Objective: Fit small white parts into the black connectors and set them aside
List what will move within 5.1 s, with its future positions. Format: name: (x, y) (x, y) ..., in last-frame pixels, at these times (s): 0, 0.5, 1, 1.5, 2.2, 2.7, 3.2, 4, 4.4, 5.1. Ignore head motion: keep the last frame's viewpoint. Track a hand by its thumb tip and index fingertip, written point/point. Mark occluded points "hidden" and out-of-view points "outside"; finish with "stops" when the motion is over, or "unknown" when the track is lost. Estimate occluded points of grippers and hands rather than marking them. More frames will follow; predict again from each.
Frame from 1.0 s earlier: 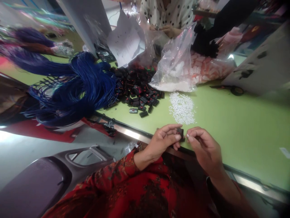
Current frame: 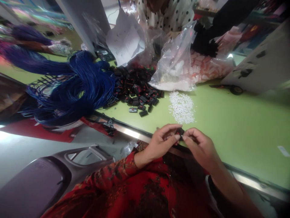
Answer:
black connector: (180, 133) (181, 135) (181, 134) (183, 134) (181, 128) (183, 132) (182, 133) (183, 134) (183, 133) (231, 134)
small white part: hidden hidden hidden hidden (190, 129) (185, 135) (183, 134) hidden hidden hidden
left hand: (181, 136)/(183, 127) (183, 139)/(183, 131) (183, 136)/(182, 129) (185, 138)/(182, 130) (182, 131)/(180, 126) (184, 136)/(183, 127) (185, 137)/(185, 129) (185, 140)/(184, 130) (184, 137)/(184, 128) (151, 111)/(150, 105)
right hand: (184, 136)/(185, 141) (183, 138)/(185, 141) (184, 136)/(183, 138) (188, 134)/(187, 135) (191, 129)/(191, 131) (186, 134)/(186, 137) (184, 134)/(187, 138) (184, 138)/(186, 141) (185, 136)/(186, 140) unknown

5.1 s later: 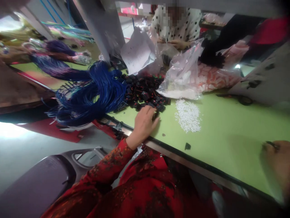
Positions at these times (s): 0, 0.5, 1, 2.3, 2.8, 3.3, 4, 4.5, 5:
black connector: (240, 146) (279, 149) hidden hidden hidden hidden hidden hidden hidden
black connector: (155, 116) (174, 128) (180, 134) (184, 134) (187, 136) (187, 136) (186, 137) (186, 139) (186, 142)
left hand: (158, 117)/(157, 112) (170, 129)/(175, 126) (177, 136)/(184, 132) (185, 134)/(182, 131) (187, 137)/(187, 130) (188, 140)/(186, 132) (188, 142)/(185, 133) (188, 144)/(186, 135) (187, 147)/(187, 139)

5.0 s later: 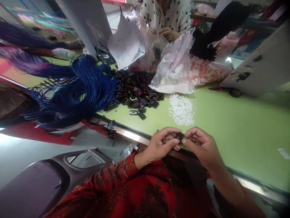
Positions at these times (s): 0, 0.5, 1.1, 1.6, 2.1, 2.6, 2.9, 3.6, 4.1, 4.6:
black connector: (179, 136) (176, 130) (176, 129) (175, 130) (175, 129) (176, 127) (178, 127) (180, 129) (181, 130) (181, 131)
left hand: (180, 142)/(180, 133) (177, 134)/(177, 126) (177, 132)/(176, 126) (178, 132)/(176, 126) (177, 131)/(175, 126) (177, 127)/(176, 123) (179, 127)/(180, 123) (182, 132)/(181, 125) (182, 135)/(182, 127) (182, 134)/(183, 127)
right hand: (182, 140)/(185, 139) (191, 128)/(189, 126) (197, 131)/(195, 131) (185, 126)/(187, 130) (190, 128)/(189, 133) (190, 131)/(190, 131) (190, 131)/(193, 128) (188, 131)/(192, 130) (188, 133)/(190, 131) (185, 133)/(190, 132)

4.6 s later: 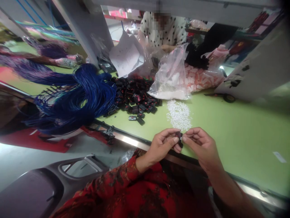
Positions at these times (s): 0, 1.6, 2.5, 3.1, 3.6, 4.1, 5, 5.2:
black connector: (179, 136) hidden (254, 136) hidden hidden hidden hidden hidden
black connector: (154, 110) (153, 109) (177, 131) (178, 134) (178, 135) (178, 136) (178, 139) (171, 130)
small white part: hidden hidden (186, 134) (184, 138) (183, 137) (181, 138) hidden hidden
left hand: (180, 138)/(181, 132) (152, 112)/(152, 111) (177, 133)/(180, 126) (176, 131)/(177, 129) (178, 136)/(180, 131) (179, 139)/(181, 132) (180, 145)/(180, 136) (174, 134)/(173, 127)
right hand: (183, 137)/(187, 136) (235, 129)/(235, 127) (189, 133)/(188, 135) (188, 136)/(185, 137) (186, 137)/(183, 138) (185, 137)/(182, 138) (182, 141)/(180, 140) (190, 134)/(190, 132)

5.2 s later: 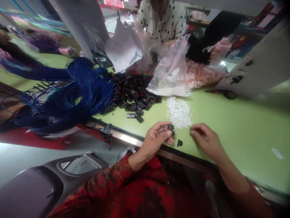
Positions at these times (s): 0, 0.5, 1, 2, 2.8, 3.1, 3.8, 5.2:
black connector: (171, 128) (173, 130) (174, 132) (177, 136) (178, 137) (180, 138) (263, 141) hidden
black connector: (140, 119) (140, 119) (140, 119) (140, 119) (140, 119) (140, 119) (141, 124) (175, 131)
left hand: (173, 132)/(172, 125) (175, 132)/(174, 126) (176, 134)/(175, 128) (180, 141)/(179, 133) (181, 142)/(178, 134) (184, 145)/(181, 136) (147, 124)/(148, 121) (177, 135)/(177, 125)
right hand: (189, 131)/(189, 130) (184, 128)/(183, 131) (182, 132)/(187, 128) (180, 137)/(184, 134) (181, 139)/(182, 136) (182, 140)/(182, 136) unknown

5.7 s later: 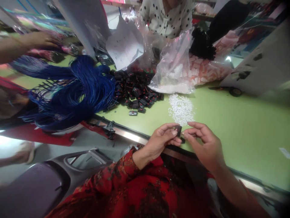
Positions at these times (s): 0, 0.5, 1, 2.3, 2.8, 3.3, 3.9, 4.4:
black connector: (179, 130) (179, 132) (180, 134) (181, 135) (182, 141) (181, 132) (181, 132) (182, 135)
left hand: (179, 131)/(178, 126) (180, 136)/(181, 127) (181, 138)/(182, 129) (183, 139)/(182, 131) (185, 144)/(184, 135) (182, 134)/(180, 128) (181, 134)/(182, 127) (183, 140)/(184, 130)
right hand: (186, 132)/(188, 125) (184, 134)/(187, 126) (182, 136)/(185, 133) (184, 139)/(187, 135) (184, 143)/(187, 141) (192, 126)/(192, 128) (186, 134)/(187, 138) (185, 138)/(187, 142)

